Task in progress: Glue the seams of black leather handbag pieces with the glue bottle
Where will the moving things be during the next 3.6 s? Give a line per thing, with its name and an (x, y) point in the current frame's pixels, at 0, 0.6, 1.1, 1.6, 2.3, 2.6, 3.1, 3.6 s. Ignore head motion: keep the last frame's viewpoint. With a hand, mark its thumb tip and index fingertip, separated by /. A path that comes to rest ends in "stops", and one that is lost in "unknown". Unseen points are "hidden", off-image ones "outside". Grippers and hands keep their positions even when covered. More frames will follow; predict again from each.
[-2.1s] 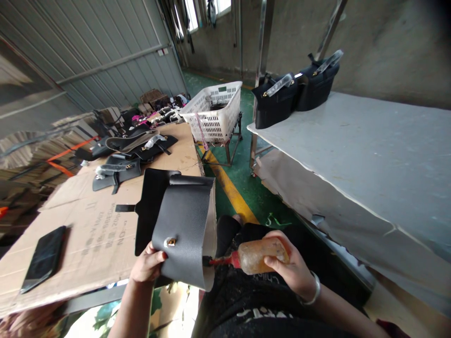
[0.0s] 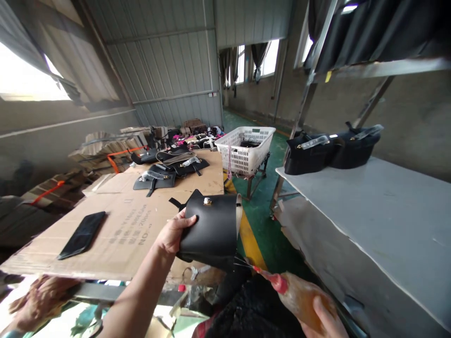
glue bottle with red nozzle: hidden hidden (305, 286) (293, 305) (284, 310) (289, 308) (310, 287) (296, 283)
black leather handbag piece: (209, 227) (198, 206) (203, 222) (200, 256) (200, 253) (203, 247) (201, 187) (210, 241)
left hand: (199, 219)/(200, 211) (192, 183)/(191, 180) (196, 224)/(193, 226) (189, 257)/(186, 257) (194, 255)/(190, 254) (197, 238)/(193, 237) (189, 199)/(184, 184) (198, 253)/(196, 255)

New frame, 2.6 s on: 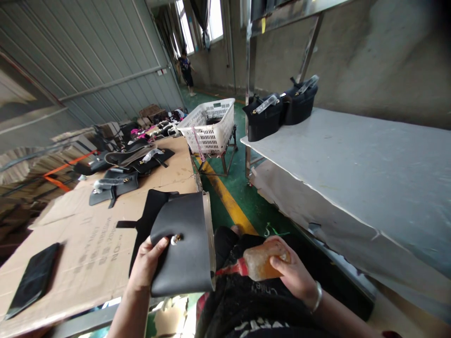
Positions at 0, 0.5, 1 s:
glue bottle with red nozzle: (262, 261) (277, 237) (266, 239)
black leather handbag piece: (178, 242) (150, 184) (181, 235)
left hand: (167, 237)/(166, 236) (135, 204)/(128, 189) (168, 252)/(170, 254)
right hand: (270, 258)/(267, 247) (285, 232)/(276, 227) (270, 238)/(273, 229)

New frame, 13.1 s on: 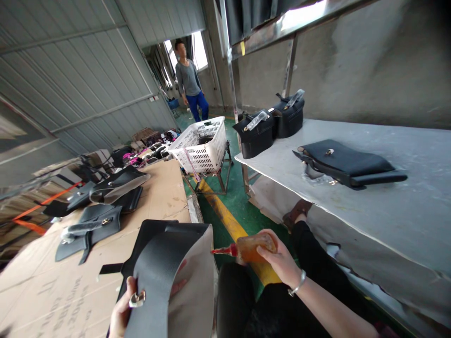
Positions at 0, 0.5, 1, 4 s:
glue bottle with red nozzle: (252, 249) (257, 285) (263, 262) (265, 247)
black leather handbag piece: hidden (167, 281) (169, 283) (163, 264)
right hand: (257, 246)/(259, 238) (264, 282)/(262, 271) (267, 261)/(269, 253) (272, 245)/(273, 235)

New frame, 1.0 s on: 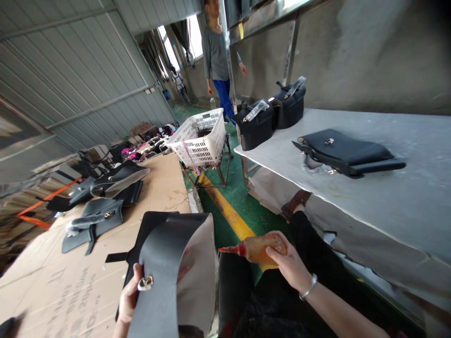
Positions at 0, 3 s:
glue bottle with red nozzle: (261, 249) (263, 234)
black leather handbag piece: (171, 269) (165, 252)
left hand: (143, 265)/(161, 254) (151, 270)/(156, 272)
right hand: (265, 248)/(267, 240) (270, 233)/(271, 223)

